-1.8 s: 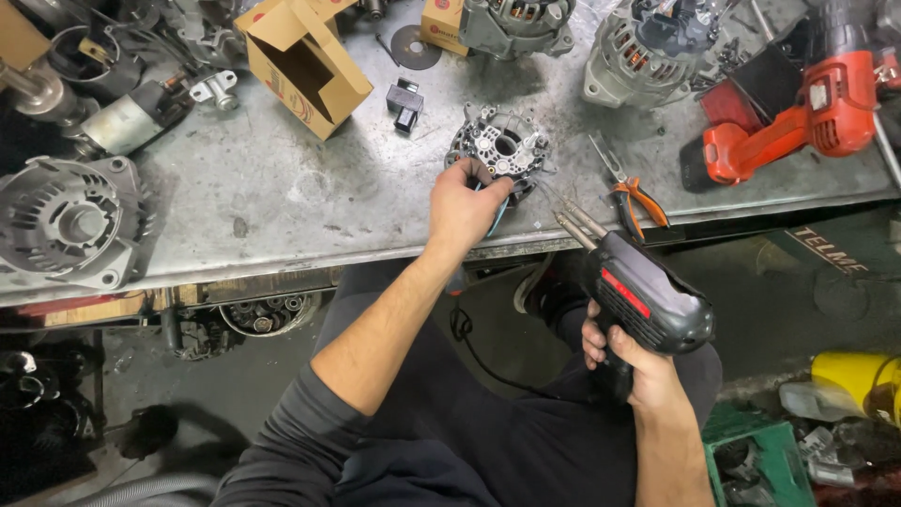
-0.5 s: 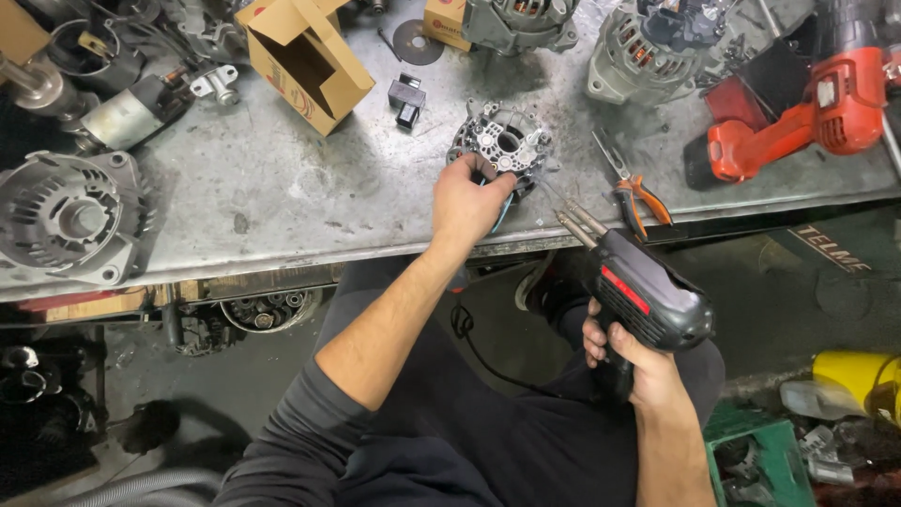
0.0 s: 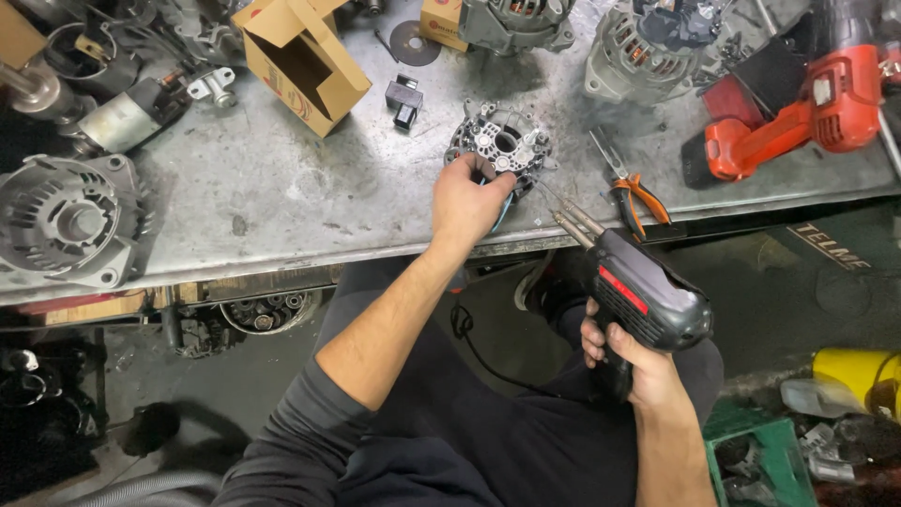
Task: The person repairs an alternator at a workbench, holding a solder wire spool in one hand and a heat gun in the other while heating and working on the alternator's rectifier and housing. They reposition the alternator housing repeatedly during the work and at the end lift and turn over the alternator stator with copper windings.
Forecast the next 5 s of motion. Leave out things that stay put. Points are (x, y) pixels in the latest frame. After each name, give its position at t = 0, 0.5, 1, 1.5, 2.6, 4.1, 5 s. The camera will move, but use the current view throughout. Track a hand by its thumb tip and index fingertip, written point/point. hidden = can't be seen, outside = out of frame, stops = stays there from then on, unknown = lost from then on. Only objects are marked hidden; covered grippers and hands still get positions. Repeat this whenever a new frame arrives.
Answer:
black soldering gun: (641, 294) (641, 294) (641, 293) (645, 292) (647, 292) (645, 292) (674, 295)
blue solder wire spool: (498, 207) (501, 207) (497, 205) (494, 202) (499, 194) (493, 185) (427, 238)
left hand: (510, 177)/(490, 183) (511, 177)/(494, 182) (506, 172)/(488, 181) (495, 179)/(483, 178) (506, 176)/(497, 173) (509, 177)/(501, 173) (411, 204)/(419, 203)
right hand: (612, 330)/(594, 308) (612, 330)/(593, 307) (612, 330)/(594, 306) (615, 330)/(595, 305) (618, 329)/(595, 305) (615, 328)/(594, 305) (622, 334)/(608, 294)

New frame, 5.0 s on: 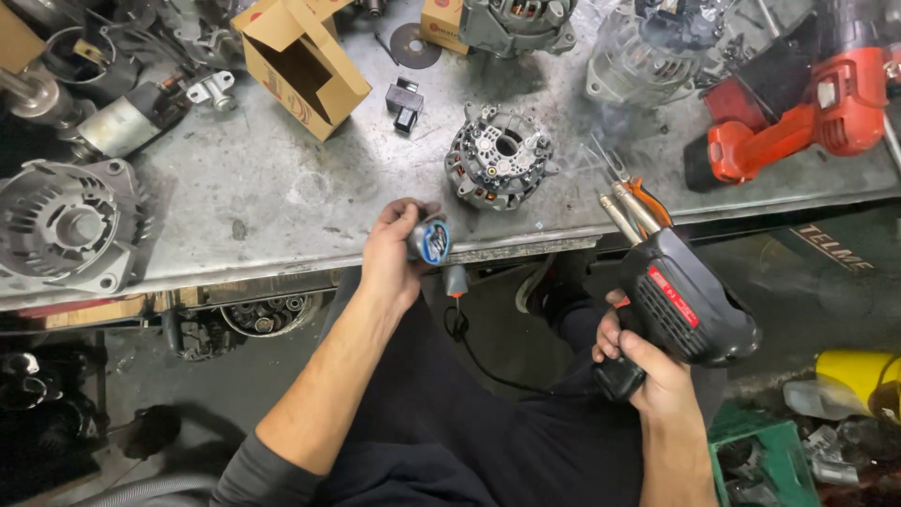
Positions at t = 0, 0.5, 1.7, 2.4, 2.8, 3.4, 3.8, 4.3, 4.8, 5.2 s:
black soldering gun: (679, 300) (682, 296) (675, 296) (675, 292) (681, 292) (682, 297) (680, 297) (681, 311) (655, 310) (666, 306)
blue solder wire spool: (429, 241) (392, 223) (441, 254) (448, 252) (444, 192) (447, 193) (447, 183) (437, 200) (460, 219) (466, 225)
left hand: (413, 207)/(422, 206) (376, 195)/(390, 195) (439, 233)/(457, 239) (468, 249)/(462, 239) (476, 192)/(447, 175) (474, 202)/(450, 171) (472, 187)/(450, 153) (460, 209)/(417, 158) (468, 226)/(455, 186) (473, 233)/(459, 190)
right hand: (626, 339)/(612, 298) (630, 336)/(617, 296) (620, 338)/(614, 295) (621, 338)/(615, 296) (626, 340)/(622, 298) (629, 345)/(620, 302) (629, 340)/(618, 303) (628, 358)/(616, 321) (594, 359)/(601, 314) (600, 360)/(612, 314)

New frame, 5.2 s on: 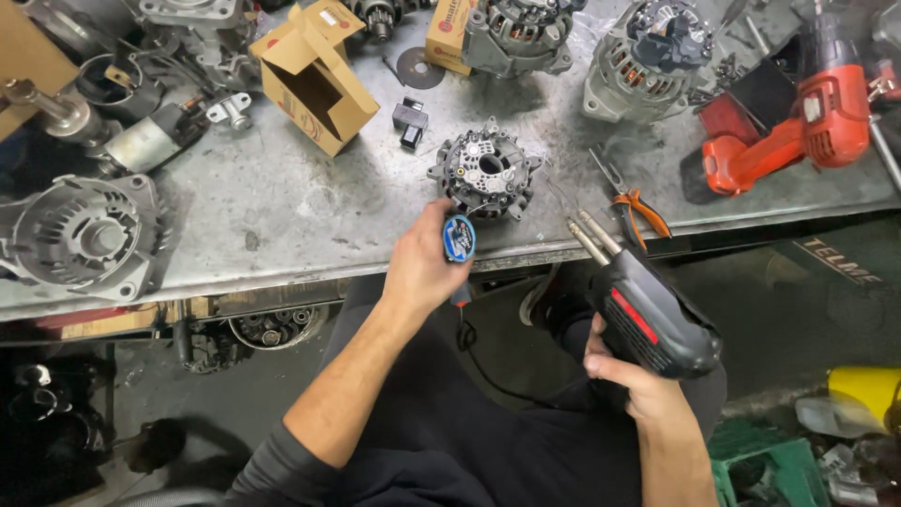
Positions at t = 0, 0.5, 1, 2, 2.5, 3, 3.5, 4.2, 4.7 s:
black soldering gun: (649, 313) (622, 310) (622, 292) (732, 267) (715, 257) (692, 251) (683, 264) (648, 296) (641, 294)
right hand: (587, 366)/(599, 322) (570, 367)/(579, 322) (572, 313)/(606, 305) (742, 284)/(695, 277) (659, 259)/(682, 263) (644, 256)/(680, 270) (659, 283)/(641, 284) (637, 349)/(600, 324) (650, 335)/(596, 323)

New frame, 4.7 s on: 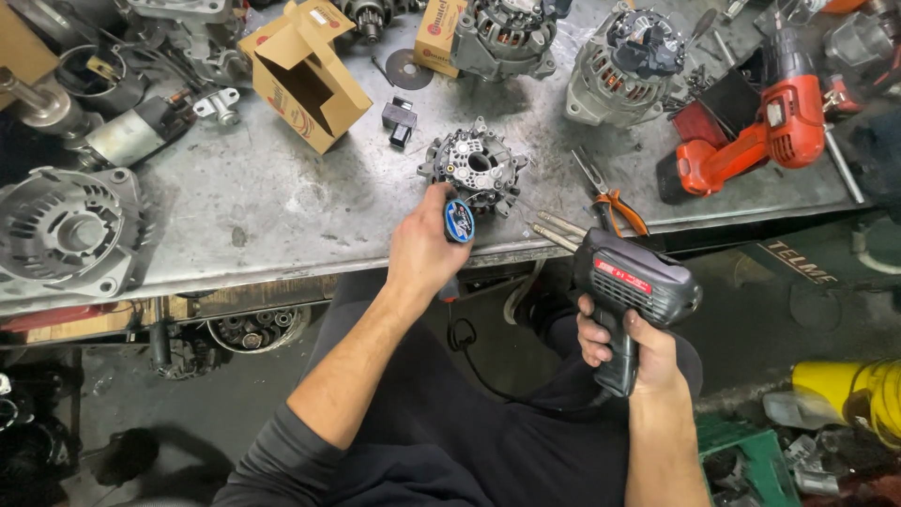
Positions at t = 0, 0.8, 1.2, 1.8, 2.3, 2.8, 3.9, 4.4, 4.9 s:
black soldering gun: (628, 280) (647, 265) (682, 236) (667, 230) (720, 156) (746, 177) (685, 192) outside outside
blue solder wire spool: (458, 221) (448, 225) (456, 250) (449, 252) (454, 253) (453, 254) (449, 252) stops
left hand: (463, 226)/(450, 191) (462, 236)/(439, 195) (469, 269)/(445, 205) (464, 274)/(438, 201) (468, 276)/(442, 200) (467, 278)/(441, 204) (461, 276)/(437, 203) (460, 277)/(446, 212) (460, 274)/(446, 213)
right hand: (638, 318)/(586, 310) (612, 289)/(603, 280) (626, 263)/(634, 245) (618, 267)/(626, 259) (662, 196)/(672, 204) (664, 217)/(679, 208) (648, 232)/(708, 218) outside outside

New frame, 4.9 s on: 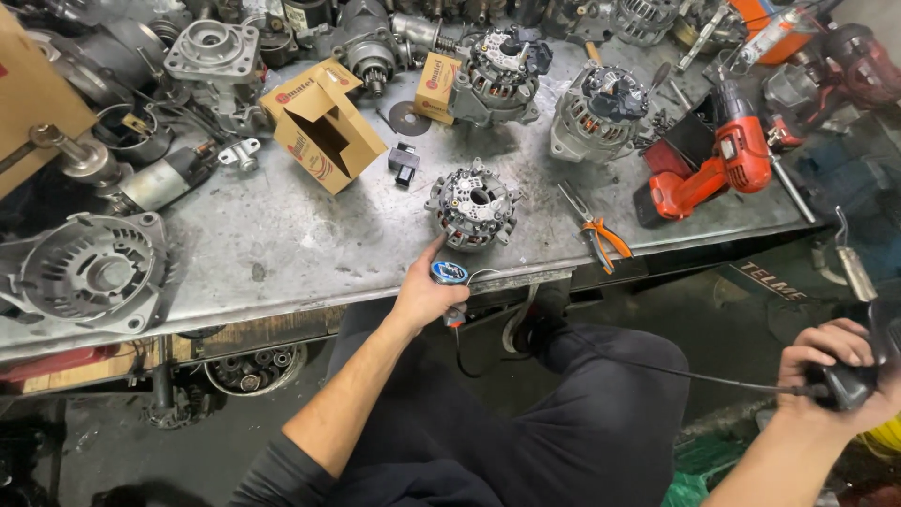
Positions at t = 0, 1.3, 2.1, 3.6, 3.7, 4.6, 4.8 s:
black soldering gun: (877, 352) (779, 326) (847, 342) (839, 353) (848, 350) (855, 316) (851, 329)
blue solder wire spool: (449, 273) (430, 280) (427, 290) (424, 293) stops
left hand: (464, 291)/(447, 238) (448, 296)/(444, 267) (447, 304)/(442, 272) (443, 311)/(439, 280) (444, 313)/(439, 282) (440, 319)/(437, 287) (442, 320)/(438, 289)
right hand: (884, 370)/(865, 364) (706, 329)/(716, 326) (840, 313)/(836, 318) (791, 328)/(793, 343) (787, 332)/(790, 340) (842, 312)/(828, 326) (837, 335)/(817, 338)

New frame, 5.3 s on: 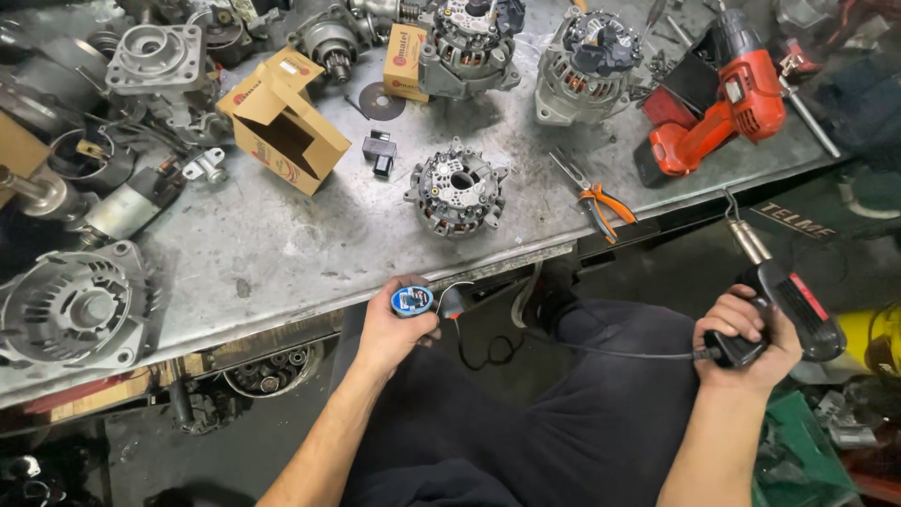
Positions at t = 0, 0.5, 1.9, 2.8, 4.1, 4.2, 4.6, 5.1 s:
black soldering gun: (794, 307) (790, 305) (883, 224) (793, 274) (754, 248) (754, 247) (754, 248) (763, 252)
blue solder wire spool: (411, 301) (420, 301) (359, 262) stops
gray power plug: (450, 303) (450, 303) (450, 303) (449, 302) (503, 291) (501, 291) (502, 280) (506, 287)
left hand: (434, 317)/(428, 285) (444, 319)/(438, 287) (419, 295)/(390, 269) (452, 306)/(459, 323) (511, 293)/(512, 308) (508, 292)/(510, 304) (509, 284)/(515, 297) (501, 293)/(503, 308)
right hand: (774, 312)/(756, 309) (729, 320)/(722, 307) (894, 250)/outside (740, 268)/(745, 278) (714, 245)/(721, 252) (713, 245)/(719, 252) (714, 245)/(718, 253) (720, 250)/(724, 256)

